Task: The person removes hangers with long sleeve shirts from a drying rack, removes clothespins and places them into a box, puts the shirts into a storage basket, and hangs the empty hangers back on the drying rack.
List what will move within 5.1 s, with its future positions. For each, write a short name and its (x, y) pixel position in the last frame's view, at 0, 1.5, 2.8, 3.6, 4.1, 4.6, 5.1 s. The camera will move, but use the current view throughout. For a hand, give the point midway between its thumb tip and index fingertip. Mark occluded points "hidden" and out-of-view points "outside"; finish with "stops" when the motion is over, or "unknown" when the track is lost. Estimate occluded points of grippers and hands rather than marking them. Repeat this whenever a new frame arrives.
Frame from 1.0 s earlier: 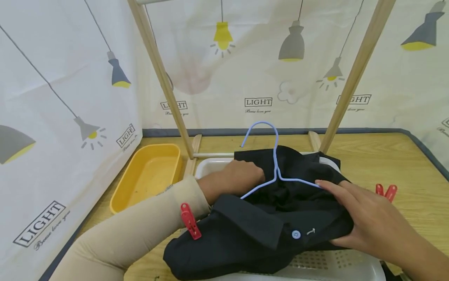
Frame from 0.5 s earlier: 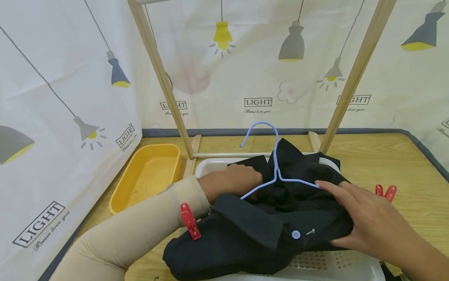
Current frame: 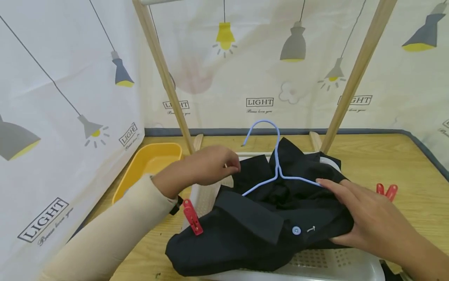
black long sleeve shirt: (268, 219) (266, 207) (268, 191) stops
light blue hanger: (278, 168) (284, 154) (284, 140) stops
red clothespin: (193, 218) (193, 218) (218, 157) (218, 159) (217, 162) stops
left hand: (238, 172) (213, 174) (220, 159) (220, 158) (220, 161) stops
right hand: (315, 209) (316, 194) (314, 177) stops

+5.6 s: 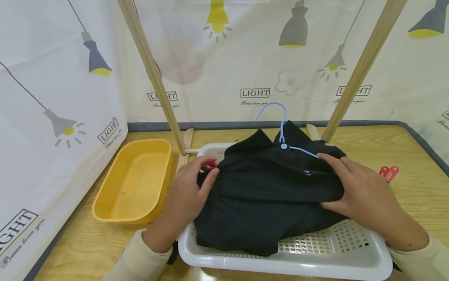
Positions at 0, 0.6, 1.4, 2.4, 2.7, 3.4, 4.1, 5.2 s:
left hand: (218, 164) (219, 166) (220, 167) (224, 170) (224, 171) (222, 171) (221, 172) (217, 170)

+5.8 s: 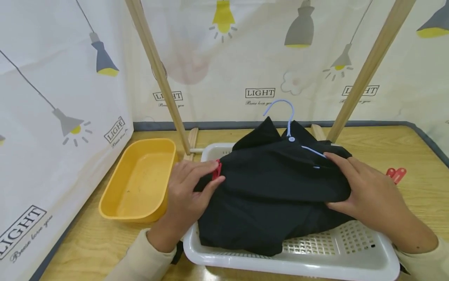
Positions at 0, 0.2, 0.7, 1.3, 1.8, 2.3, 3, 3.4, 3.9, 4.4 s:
red clothespin: (217, 170) (217, 170) (217, 171) (191, 162) (168, 164) (163, 171) (155, 173) (156, 181) (159, 188) (160, 189)
left hand: (223, 170) (223, 169) (223, 170) (199, 158) (178, 161) (174, 166) (166, 170) (166, 180) (164, 187) (166, 189)

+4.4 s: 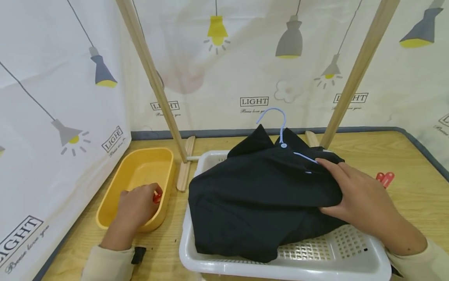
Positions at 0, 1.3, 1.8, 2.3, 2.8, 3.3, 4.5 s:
red clothespin: (384, 180) (384, 180) (384, 180) (384, 180) (384, 180) (384, 180) (384, 168)
left hand: (163, 196) (164, 186) (183, 176) (211, 169) (242, 165) (254, 162) (242, 162)
right hand: (314, 183) (314, 183) (314, 183) (314, 183) (314, 182) (314, 183) (349, 193)

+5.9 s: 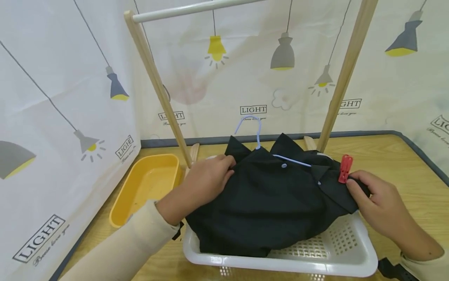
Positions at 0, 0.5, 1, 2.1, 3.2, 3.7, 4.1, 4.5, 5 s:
black long sleeve shirt: (268, 197) (267, 197) (268, 200) (269, 208) stops
red clothespin: (345, 169) (345, 169) (345, 169) (345, 169) (331, 171) stops
left hand: (234, 168) (235, 170) (257, 162) (313, 174) (338, 165) (334, 167) (332, 168) stops

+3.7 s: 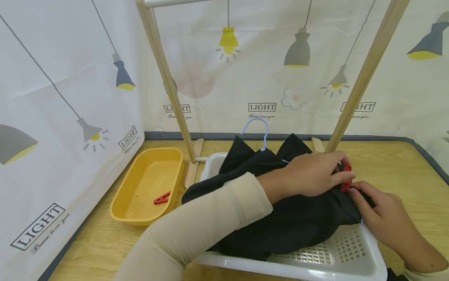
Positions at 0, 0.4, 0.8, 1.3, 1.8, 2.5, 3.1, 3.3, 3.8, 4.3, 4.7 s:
black long sleeve shirt: (276, 209) (276, 210) (276, 210) (276, 210) (276, 210) (275, 208) (275, 203) stops
red clothespin: (347, 178) (346, 178) (346, 179) (347, 179) (346, 177) (329, 173) (305, 166) (295, 166) (268, 166) (252, 161) (234, 158)
left hand: (346, 172) (344, 174) (344, 176) (345, 177) (343, 174) (327, 172) (303, 165) (293, 164) (267, 165) (249, 160) (236, 157)

